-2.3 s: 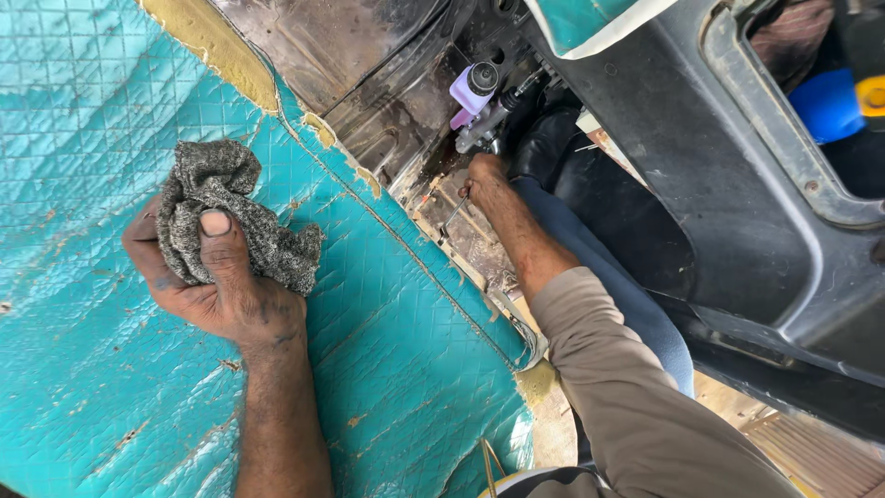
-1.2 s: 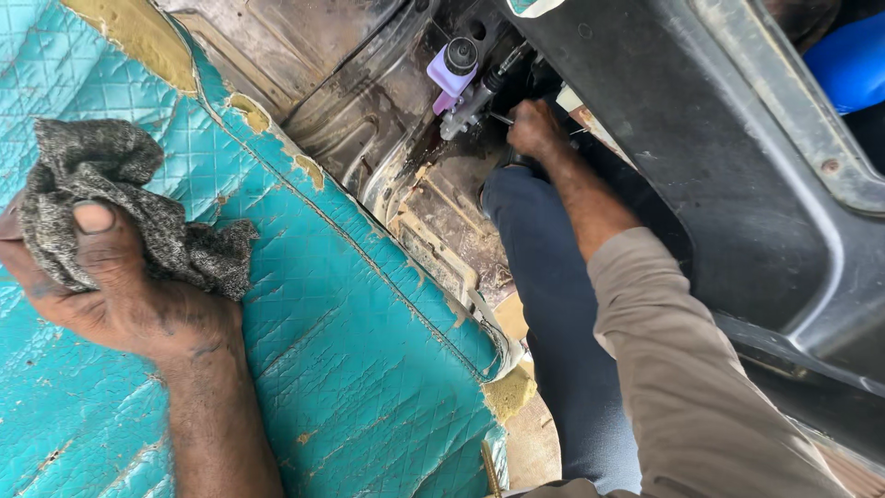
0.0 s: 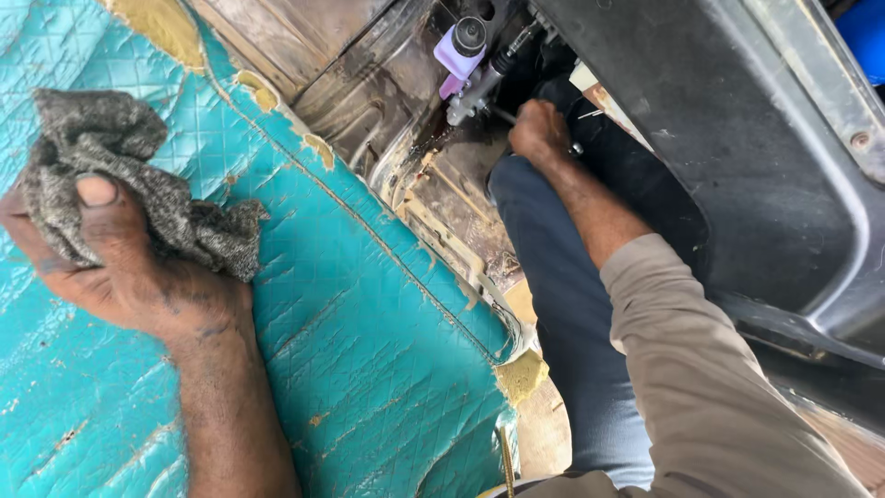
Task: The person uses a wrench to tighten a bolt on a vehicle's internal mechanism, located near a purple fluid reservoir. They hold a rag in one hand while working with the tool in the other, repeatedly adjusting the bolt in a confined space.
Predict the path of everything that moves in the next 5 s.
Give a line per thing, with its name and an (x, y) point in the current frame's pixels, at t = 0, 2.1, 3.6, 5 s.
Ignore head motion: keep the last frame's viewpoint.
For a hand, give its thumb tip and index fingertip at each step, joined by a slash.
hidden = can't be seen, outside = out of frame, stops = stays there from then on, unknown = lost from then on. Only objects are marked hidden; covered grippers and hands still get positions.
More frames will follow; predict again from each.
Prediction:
grey knitted rag: (135, 187) (123, 167) (170, 228) (136, 189)
steel ring wrench: (520, 123) hidden (526, 131) (531, 105)
left hand: (106, 188)/(82, 166) (74, 216)/(121, 183) (116, 230)/(137, 188) (74, 227)/(119, 193)

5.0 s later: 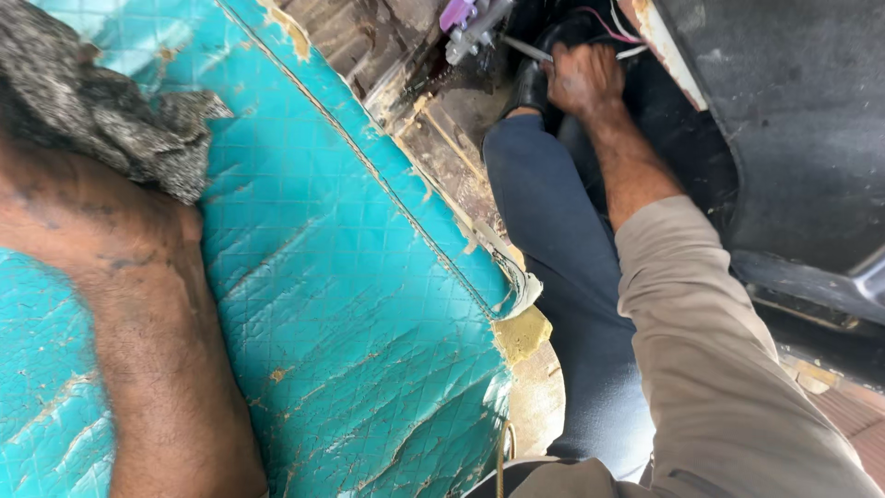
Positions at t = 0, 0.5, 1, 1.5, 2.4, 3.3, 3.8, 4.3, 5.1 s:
grey knitted rag: (100, 108) (102, 110) outside (28, 190) (76, 246) stops
steel ring wrench: (545, 58) (552, 40) (546, 45) (557, 52) (549, 70) (538, 67) (541, 70) (540, 84) (519, 109)
left hand: outside/(61, 75) outside/(68, 79) (59, 110)/(72, 120) (528, 5)/outside (556, 36)/(587, 16) (556, 32)/(583, 19) (555, 34)/(582, 21) (554, 37)/(580, 25) (548, 25)/(569, 13)
right hand: (544, 66)/(560, 60) (551, 54)/(566, 44) (547, 54)/(561, 43) (550, 54)/(563, 49) (554, 80)/(560, 66) (544, 63)/(550, 67) (544, 67)/(553, 71) (538, 85)/(550, 81) (524, 123)/(523, 114)

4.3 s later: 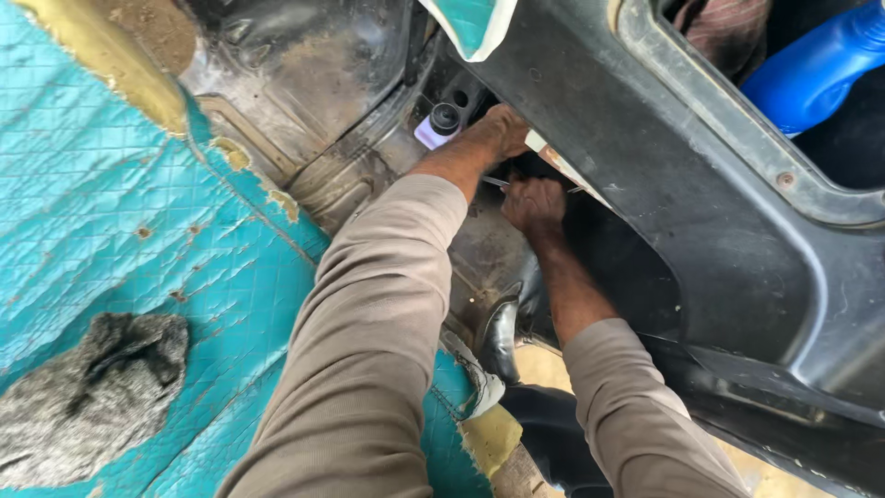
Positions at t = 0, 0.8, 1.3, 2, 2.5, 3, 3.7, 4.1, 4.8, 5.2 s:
steel ring wrench: (506, 185) (495, 204) (489, 206) (488, 202) (484, 205) (488, 205) (493, 203) (497, 200) (489, 175) (495, 196)
left hand: (509, 150)/(531, 138) (505, 140)/(522, 128) (502, 144)/(518, 134) (503, 145)/(517, 134) (503, 145)/(516, 135) (507, 147)/(518, 136) (503, 144)/(512, 134) (503, 145)/(512, 135) stops
right hand: (504, 186)/(515, 182) (501, 216)/(500, 208) (490, 213)/(491, 212) (489, 207)/(492, 206) (488, 215)/(489, 204) (497, 178)/(504, 174) (500, 209)/(497, 197) (502, 205)/(496, 194) (502, 179)/(503, 172) (503, 204)/(499, 192)

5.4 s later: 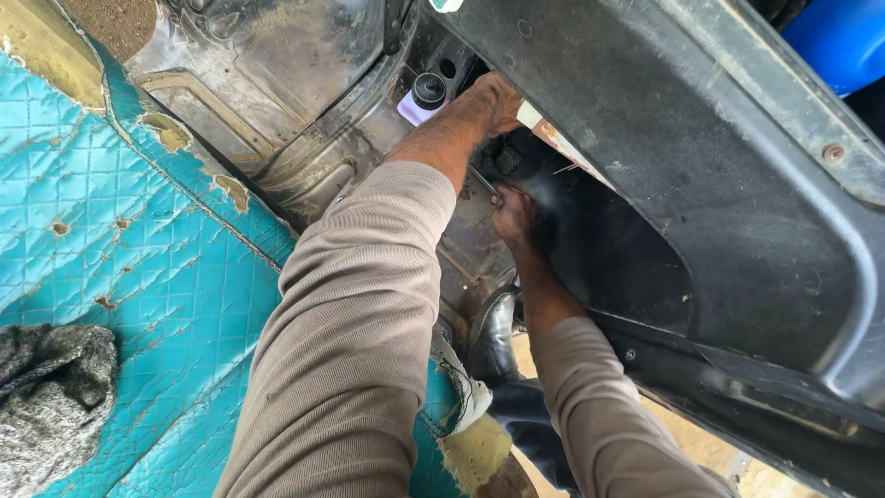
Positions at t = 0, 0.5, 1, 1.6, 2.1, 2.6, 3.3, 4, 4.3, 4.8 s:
steel ring wrench: (491, 190) (496, 190) (493, 178) (495, 175) (495, 266) (433, 450) (430, 416) (430, 445) (286, 489) outside
left hand: (501, 128)/(506, 117) (501, 129)/(506, 117) (500, 131)/(503, 119) (496, 127)/(507, 117) (497, 117)/(512, 105) (187, 294)/(80, 242) (1, 307)/outside outside outside (17, 302)/outside
right hand: (500, 199)/(495, 189) (503, 191)/(496, 186) (486, 179)/(500, 183) (498, 183)/(507, 185) (515, 290)/(521, 296) (439, 465)/(454, 470) (444, 448)/(450, 444) (399, 492)/(425, 460) outside outside

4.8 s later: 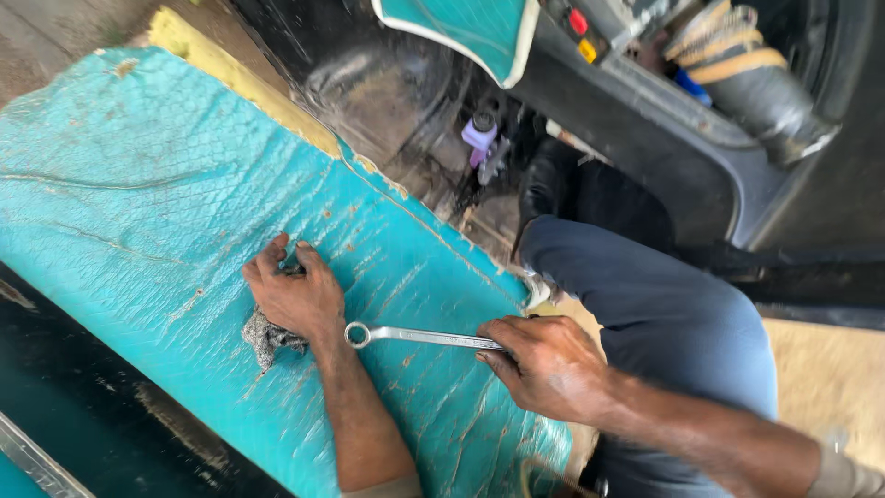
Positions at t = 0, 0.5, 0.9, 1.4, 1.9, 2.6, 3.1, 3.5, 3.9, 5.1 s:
steel ring wrench: (449, 339) (471, 342) (489, 341) (475, 367) (472, 364) (466, 355) (474, 332) (475, 306) (478, 307) (480, 312)
right hand: (484, 361)/(483, 339) (505, 363)/(502, 334) (510, 386)/(506, 361) (497, 404)/(494, 381) (494, 399)/(491, 385) (482, 386)/(481, 382) (483, 366)/(473, 356) (490, 315)/(491, 304) stops

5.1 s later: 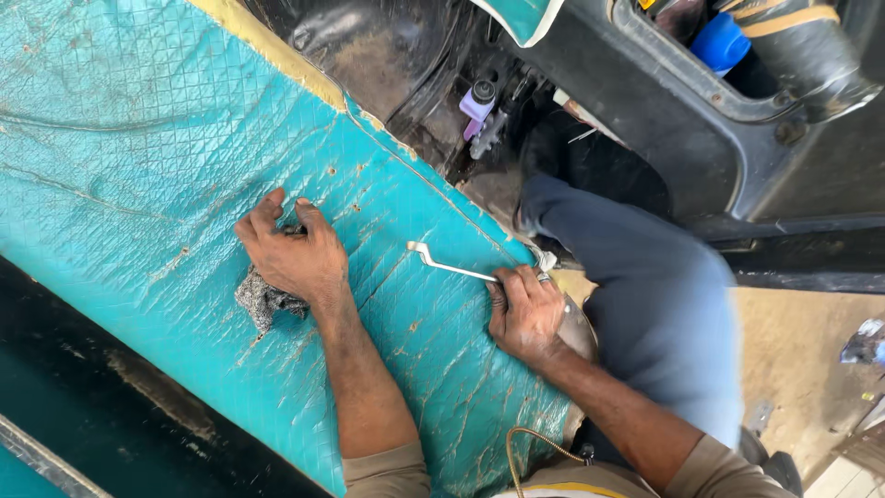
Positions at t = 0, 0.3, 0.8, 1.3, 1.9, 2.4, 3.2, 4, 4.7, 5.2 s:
steel ring wrench: (484, 277) (491, 272) (495, 275) (496, 274) (492, 270) (493, 269) (497, 262) (501, 168) (486, 168) (494, 176)
left hand: (304, 205)/(282, 196) (309, 198)/(285, 190) (315, 198)/(290, 189) (317, 184)/(294, 188) (308, 186)/(287, 184) (316, 178)/(290, 188) (317, 178)/(296, 181) (298, 131)/(279, 113) (294, 115)/(279, 96) (311, 107)/(298, 92)
right hand: (493, 281)/(497, 270) (499, 283)/(504, 273) (503, 286)/(510, 271) (502, 285)/(510, 269) (499, 285)/(506, 265) (500, 281)/(507, 259) (507, 268)/(515, 250) (481, 183)/(476, 184) (465, 188)/(474, 185) (479, 178)/(481, 186)

